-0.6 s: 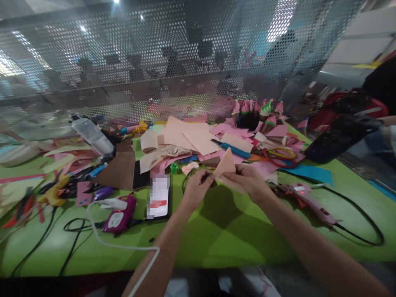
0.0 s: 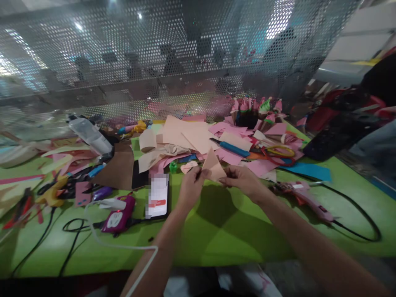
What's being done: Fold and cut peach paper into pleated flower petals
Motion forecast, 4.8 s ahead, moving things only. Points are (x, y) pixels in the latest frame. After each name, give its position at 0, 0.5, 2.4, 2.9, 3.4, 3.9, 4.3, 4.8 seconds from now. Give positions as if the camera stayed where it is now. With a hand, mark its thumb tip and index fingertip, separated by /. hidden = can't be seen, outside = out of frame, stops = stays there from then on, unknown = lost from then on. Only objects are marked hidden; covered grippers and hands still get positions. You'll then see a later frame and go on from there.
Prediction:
pleated peach paper piece: (213, 167) (203, 161) (225, 181) (217, 171) (213, 172) (215, 172) (213, 170) (221, 164)
left hand: (206, 170)/(200, 181) (197, 165)/(195, 177) (206, 171)/(208, 180) (204, 171)/(205, 177) (211, 169)/(209, 181) (218, 173)/(216, 180) (216, 172)/(210, 179) (211, 173)/(212, 183)
right hand: (217, 181)/(222, 179) (220, 173)/(219, 172) (230, 177)/(226, 175) (221, 174)/(221, 167) (225, 172)/(222, 164) (221, 175)/(222, 171) (219, 177)/(219, 168) (228, 164)/(230, 170)

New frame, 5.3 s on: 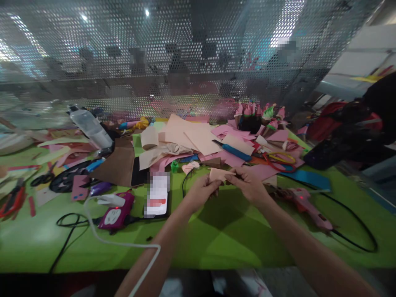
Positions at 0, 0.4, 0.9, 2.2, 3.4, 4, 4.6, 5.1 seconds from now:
pleated peach paper piece: (218, 175) (218, 173) (218, 175) (224, 175) (220, 174) (225, 193) (219, 173) (224, 173)
left hand: (224, 180)/(218, 188) (223, 179)/(216, 184) (221, 180)/(219, 189) (219, 180)/(218, 187) (219, 184)/(222, 185) (190, 191)/(201, 177) (214, 177)/(217, 181) (219, 178)/(216, 186)
right hand: (224, 175)/(228, 181) (224, 175)/(228, 178) (222, 176)/(225, 180) (229, 173)/(229, 175) (219, 178)/(217, 176) (174, 212)/(169, 213) (221, 177)/(224, 165) (224, 179)/(224, 179)

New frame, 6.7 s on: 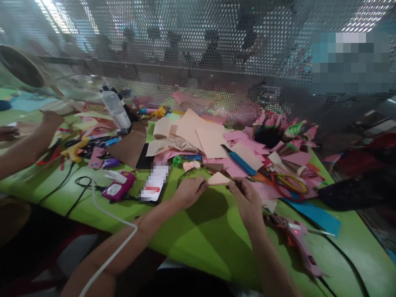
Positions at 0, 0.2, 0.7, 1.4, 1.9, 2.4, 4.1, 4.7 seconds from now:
pleated peach paper piece: (218, 179) (221, 180) (222, 179) (222, 179) (225, 187) (208, 199) (188, 161) (188, 161)
left hand: (207, 183)/(204, 188) (207, 183)/(205, 188) (209, 181)/(205, 190) (209, 182)/(206, 190) (211, 191)/(206, 199) (193, 207)/(189, 215) unknown
right hand: (230, 183)/(229, 184) (226, 184)/(228, 177) (227, 185)/(229, 178) (228, 187)/(229, 178) (224, 189)/(226, 187) (207, 196)/(210, 196) (251, 155)/(252, 152) (218, 160)/(210, 150)

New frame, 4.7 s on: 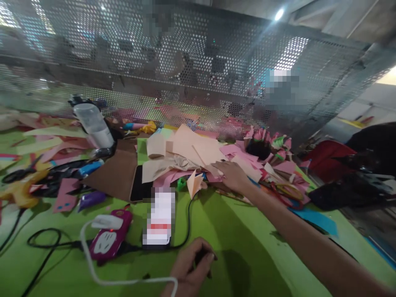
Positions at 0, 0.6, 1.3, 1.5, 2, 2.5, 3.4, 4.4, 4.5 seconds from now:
peach paper sheet: (209, 156) (246, 192) (234, 256) (231, 245) (231, 241) stops
left hand: (215, 252)/(213, 263) (208, 250)/(208, 230) outside/(248, 278) (231, 286)/(239, 286) (226, 251)/(225, 253) (229, 253)/(227, 253) (229, 254)/(224, 253) (225, 252)/(223, 247) (224, 252)/(223, 248)
right hand: (223, 176)/(213, 166) (262, 204)/(248, 200) (284, 292)/(264, 279) (287, 283)/(274, 275) (286, 276)/(279, 264) (292, 285)/(281, 270) outside/(275, 277) stops

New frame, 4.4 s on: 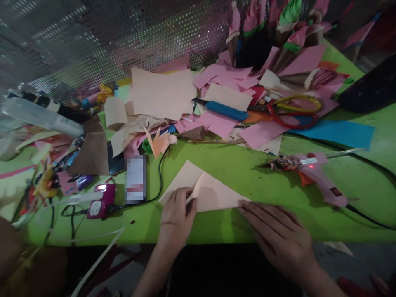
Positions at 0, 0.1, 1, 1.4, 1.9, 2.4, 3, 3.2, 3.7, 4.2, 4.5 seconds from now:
peach paper sheet: (201, 188) (200, 188) (201, 188) (199, 187) (199, 188) (198, 187) (199, 190) (199, 191) (211, 188) (215, 201) (211, 188)
left hand: (193, 198)/(193, 194) (193, 198)/(193, 195) (195, 197)/(195, 187) (205, 215)/(215, 200) (216, 231)/(218, 204) (215, 231)/(217, 204) (192, 238)/(190, 210) (188, 238)/(186, 212) (203, 226)/(208, 207) (197, 225)/(204, 208) (198, 217)/(201, 196)
right hand: (255, 222)/(240, 210) (256, 223)/(240, 210) (255, 220)/(233, 205) (254, 219)/(232, 205) (236, 230)/(221, 211) (247, 226)/(235, 207) (246, 226)/(233, 208) (244, 225)/(232, 206) (246, 223)/(235, 210) (213, 183)/(207, 163) (220, 178)/(225, 175)

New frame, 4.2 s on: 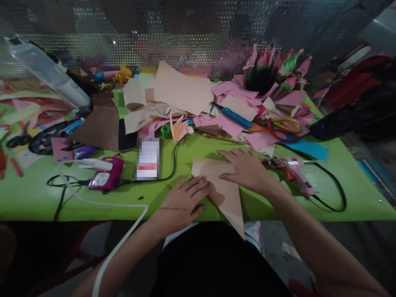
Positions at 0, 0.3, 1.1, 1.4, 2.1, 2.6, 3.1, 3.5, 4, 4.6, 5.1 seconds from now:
peach paper sheet: (222, 186) (222, 173) (230, 182) (222, 189) (217, 187) (213, 180) (214, 178) (213, 178) (211, 176) stops
left hand: (205, 204)/(211, 191) (208, 196)/(211, 179) (207, 192)/(222, 188) (197, 194)/(214, 192) (195, 204)/(210, 193) (194, 203)/(202, 183) (194, 206)/(209, 189) (197, 210)/(208, 193) (212, 212)/(217, 189) (229, 222)/(231, 191) (228, 219)/(229, 191)
right hand: (220, 172)/(217, 155) (231, 165)/(233, 165) (261, 191)/(259, 178) (258, 194)/(239, 186) (254, 191)/(239, 187) (240, 184)/(244, 189) (238, 182)/(247, 189) (236, 181)/(246, 189) (236, 180)/(245, 187) (249, 179)/(246, 175) (243, 201)/(231, 187)

